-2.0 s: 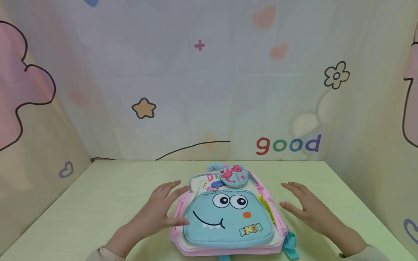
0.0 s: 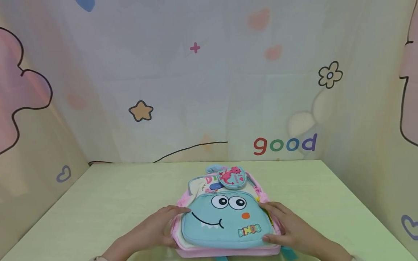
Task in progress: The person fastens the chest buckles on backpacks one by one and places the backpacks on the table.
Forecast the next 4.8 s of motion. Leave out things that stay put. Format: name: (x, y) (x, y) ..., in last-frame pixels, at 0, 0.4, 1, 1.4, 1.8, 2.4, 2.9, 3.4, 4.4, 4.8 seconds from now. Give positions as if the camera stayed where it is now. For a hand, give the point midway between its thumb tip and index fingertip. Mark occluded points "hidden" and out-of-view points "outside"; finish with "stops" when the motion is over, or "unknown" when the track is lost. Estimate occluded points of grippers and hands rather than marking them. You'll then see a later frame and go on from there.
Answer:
pink and blue dinosaur backpack: (227, 215) (227, 213) (222, 211) (219, 208) (214, 207) (208, 203) (200, 201) (197, 199) (203, 203) (208, 204)
left hand: (189, 221) (188, 217) (186, 196) (188, 182) (190, 173) (194, 163) (197, 159) (202, 163) (210, 164) (216, 163)
right hand: (258, 213) (258, 214) (256, 217) (254, 219) (249, 219) (238, 220) (224, 223) (216, 223) (234, 198) (233, 162)

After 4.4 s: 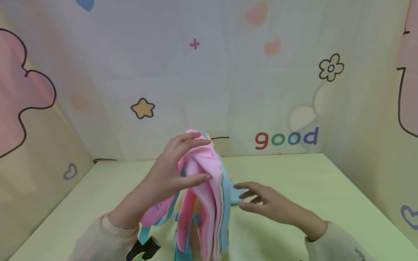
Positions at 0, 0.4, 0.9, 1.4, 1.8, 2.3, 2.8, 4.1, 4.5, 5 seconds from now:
pink and blue dinosaur backpack: (205, 196) (209, 197) (214, 195) (216, 195) (220, 195) (224, 194) (228, 195) (237, 198) (242, 201) (243, 204)
left hand: (211, 158) (217, 157) (223, 159) (220, 157) (215, 160) (205, 170) (199, 188) (219, 213) (224, 216) (228, 221)
right hand: (236, 192) (234, 156) (223, 152) (224, 154) (229, 155) (238, 156) (248, 158) (267, 167) (275, 173) (282, 182)

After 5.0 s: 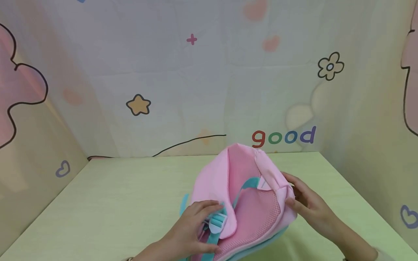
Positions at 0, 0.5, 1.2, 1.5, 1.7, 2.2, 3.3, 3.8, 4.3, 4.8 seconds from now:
pink and blue dinosaur backpack: (239, 204) (237, 206) (236, 211) (234, 213) (233, 213) (230, 216) stops
left hand: (224, 221) (223, 227) (222, 233) (222, 233) (222, 233) (222, 233) (210, 208) (204, 208) (203, 212) (202, 213)
right hand: (278, 182) (278, 190) (281, 204) (282, 210) (281, 215) (280, 217) (263, 194) (241, 194) (219, 208) (209, 214)

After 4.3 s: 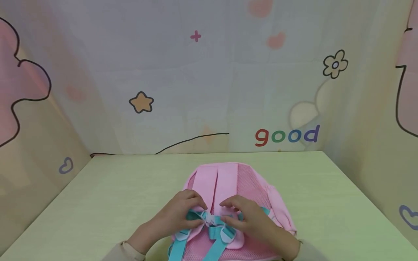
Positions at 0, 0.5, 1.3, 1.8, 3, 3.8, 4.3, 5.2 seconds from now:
right hand: (223, 206) (212, 212) (212, 212) stops

